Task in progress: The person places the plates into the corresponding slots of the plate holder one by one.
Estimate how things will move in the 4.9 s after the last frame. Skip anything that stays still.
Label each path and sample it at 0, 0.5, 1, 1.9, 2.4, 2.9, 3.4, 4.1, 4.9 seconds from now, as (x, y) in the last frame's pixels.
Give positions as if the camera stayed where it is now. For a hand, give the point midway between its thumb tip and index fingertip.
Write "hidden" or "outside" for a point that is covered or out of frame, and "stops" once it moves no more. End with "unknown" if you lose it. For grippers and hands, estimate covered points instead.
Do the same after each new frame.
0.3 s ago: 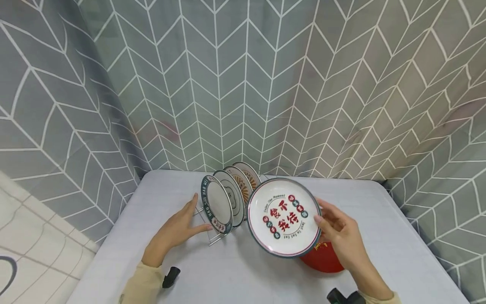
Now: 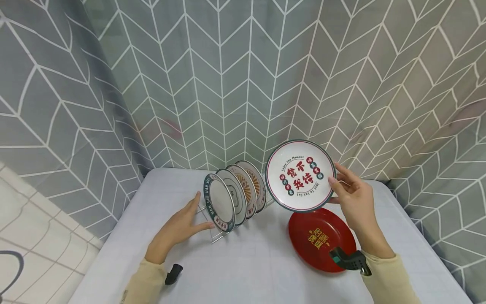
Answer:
white plate with red Chinese characters: (301, 176) (284, 168) (267, 175) (261, 179) stops
right hand: (330, 172) (306, 160) (277, 167) (268, 173) (281, 181) (327, 210) (353, 241) (347, 235) (353, 235)

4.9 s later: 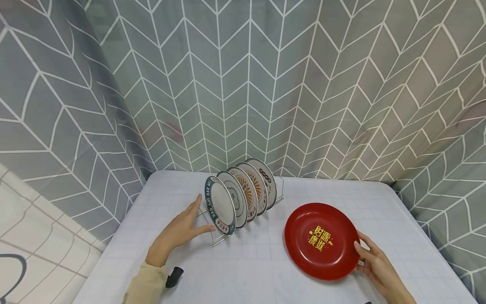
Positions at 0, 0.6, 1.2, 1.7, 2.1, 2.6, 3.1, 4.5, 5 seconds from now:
red plate with gold characters: (322, 241) (325, 199) (307, 167) (286, 167) (272, 167) (268, 171) stops
right hand: (356, 238) (360, 195) (337, 161) (306, 158) (285, 161) (274, 169) (275, 172) (251, 225) (231, 249)

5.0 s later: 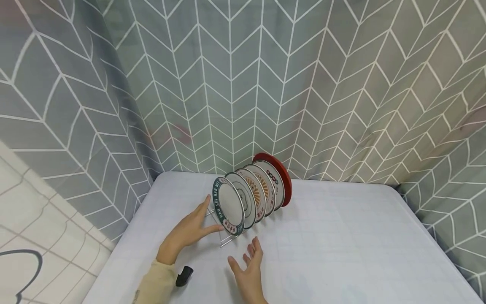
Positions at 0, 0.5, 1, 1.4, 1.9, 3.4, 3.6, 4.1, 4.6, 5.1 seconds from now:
red plate with gold characters: (277, 172) (277, 172) (277, 172) (277, 172) (278, 172) (278, 166) (279, 166) (277, 163) (274, 163) (271, 163)
wire plate rack with plates: (248, 208) (248, 208) (248, 208) (249, 208) (249, 208) (261, 210) (262, 211) (267, 212) stops
left hand: (213, 212) (210, 214) (209, 216) (210, 217) (211, 218) (236, 234) (240, 235) (252, 245) (261, 254) (266, 259)
right hand: (240, 249) (238, 236) (232, 226) (234, 224) (239, 225) (269, 229) (272, 230) (282, 230) (289, 230) (291, 230)

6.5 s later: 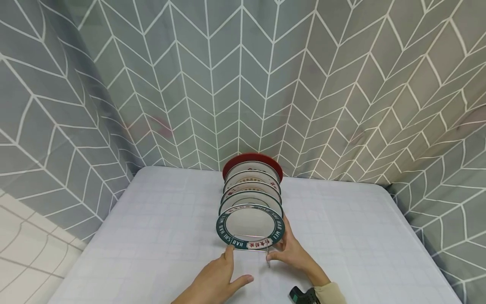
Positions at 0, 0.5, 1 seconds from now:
left hand: (239, 265) (236, 264) (204, 234)
right hand: (272, 233) (271, 233) (299, 219)

